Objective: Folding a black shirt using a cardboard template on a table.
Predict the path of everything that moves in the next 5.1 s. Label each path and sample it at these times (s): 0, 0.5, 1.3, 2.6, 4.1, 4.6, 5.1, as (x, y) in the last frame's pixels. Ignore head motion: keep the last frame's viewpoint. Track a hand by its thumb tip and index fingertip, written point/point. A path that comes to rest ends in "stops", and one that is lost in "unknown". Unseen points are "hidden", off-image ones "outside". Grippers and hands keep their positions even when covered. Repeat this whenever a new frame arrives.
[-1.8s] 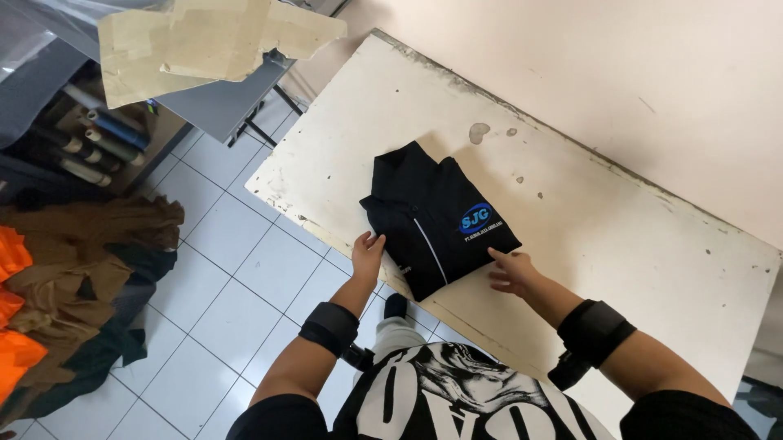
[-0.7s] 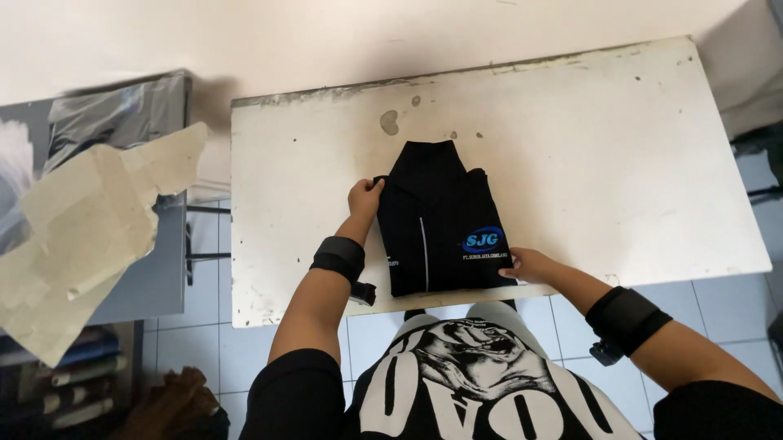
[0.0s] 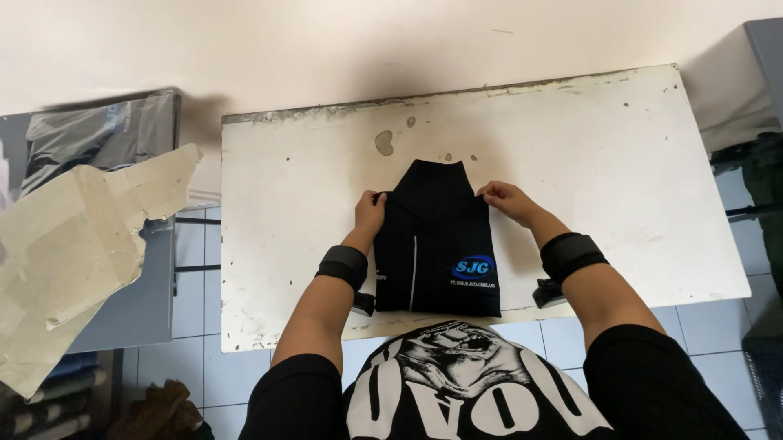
left hand: (385, 194)/(379, 195) (386, 191)/(376, 194) (402, 264)/(388, 261) (399, 300)/(398, 300) (408, 261)/(391, 233) (418, 165)/(405, 178) (396, 191)/(386, 191)
right hand: (482, 197)/(478, 196) (475, 216)/(483, 193) (496, 266)/(504, 268) (493, 287)/(501, 280) (460, 224)/(473, 202) (435, 173)/(443, 169) (449, 184)/(452, 183)

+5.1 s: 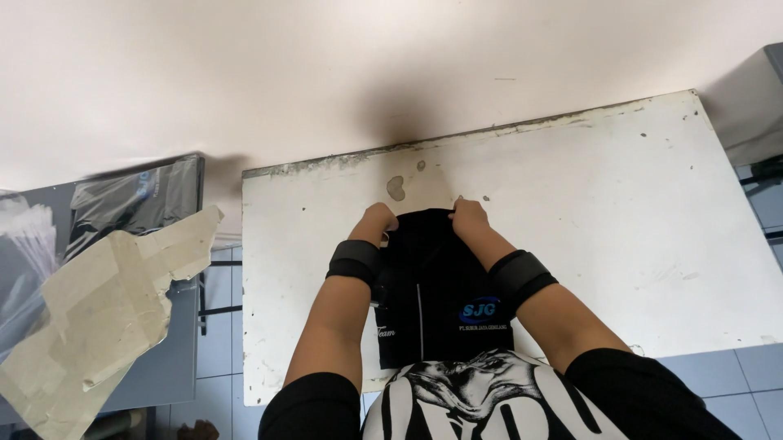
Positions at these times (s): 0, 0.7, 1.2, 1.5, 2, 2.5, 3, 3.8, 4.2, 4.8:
folded black collared shirt with blue logo: (438, 288) (439, 293) (442, 301) (444, 303) (448, 300) (445, 297) stops
left hand: (400, 222)/(390, 222) (399, 230)/(391, 236) (388, 240)/(395, 249) (395, 246)/(393, 240) (394, 239)/(396, 254) (394, 247)/(395, 253) (385, 235)/(397, 239) (406, 228)/(402, 225) (396, 229)/(401, 232) (410, 225)/(395, 233)
right hand: (454, 213)/(458, 212) (458, 223)/(459, 222) (468, 244)/(471, 234) (465, 234)/(467, 231) (467, 230)/(468, 244) (469, 226)/(461, 239) (468, 231)/(465, 238) (451, 223)/(450, 225) (453, 220)/(446, 222) (440, 221)/(442, 220)

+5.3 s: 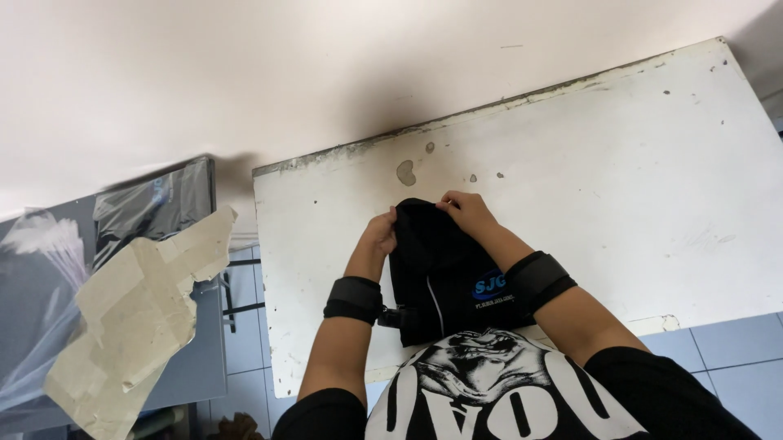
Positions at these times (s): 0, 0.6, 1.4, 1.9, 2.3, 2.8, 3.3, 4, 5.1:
folded black collared shirt with blue logo: (450, 273) (448, 267) (442, 261) (442, 253) (441, 249) (441, 243) (439, 239) (437, 252) (436, 267)
left hand: (394, 204)/(406, 209) (402, 204)/(405, 217) (393, 209)/(393, 212) (386, 216)/(391, 209) (378, 200)/(369, 213) (382, 211)/(370, 218) (389, 243)/(375, 247) (395, 283)/(375, 280) (441, 321)/(474, 313)
right hand: (439, 203)/(443, 203) (444, 189)/(444, 198) (447, 195)/(444, 193) (471, 196)/(467, 194) (485, 186)/(487, 192) (479, 201)/(485, 199) (503, 215)/(512, 228) (498, 261)/(500, 234) (468, 220)/(469, 211)

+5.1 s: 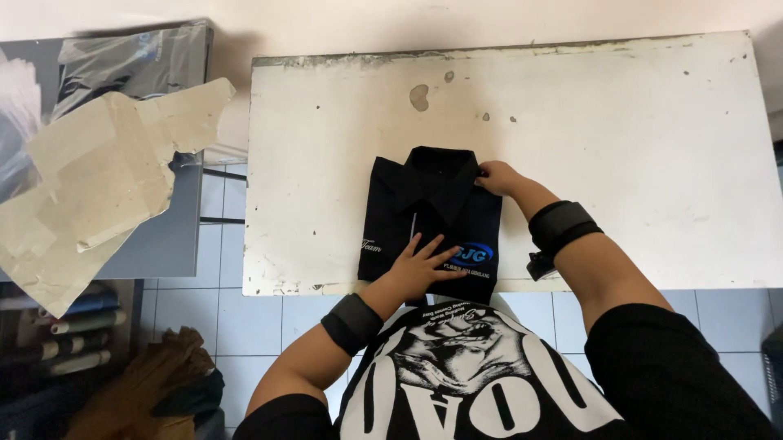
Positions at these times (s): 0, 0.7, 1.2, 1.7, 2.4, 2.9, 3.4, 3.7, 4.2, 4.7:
folded black collared shirt with blue logo: (433, 222) (433, 213) (415, 177) (415, 171) (417, 179) (423, 185) (440, 217) (439, 218) (432, 221) (435, 211)
left hand: (429, 276)/(464, 274) (422, 277)/(452, 254) (410, 262)/(402, 231) (396, 241)/(394, 226) (394, 245)/(402, 231) (397, 258)/(409, 241) (399, 258)/(391, 234) (377, 248)/(366, 244) (380, 270)/(372, 266) (387, 262)/(384, 258)
right hand: (476, 181)/(478, 173) (497, 182)/(496, 185) (464, 221)/(463, 203) (471, 203)/(486, 201) (475, 193)/(469, 205) (498, 205)/(511, 190) (456, 260)/(441, 221) (450, 284)/(443, 231) (499, 243)/(512, 236) (502, 238)/(504, 243)

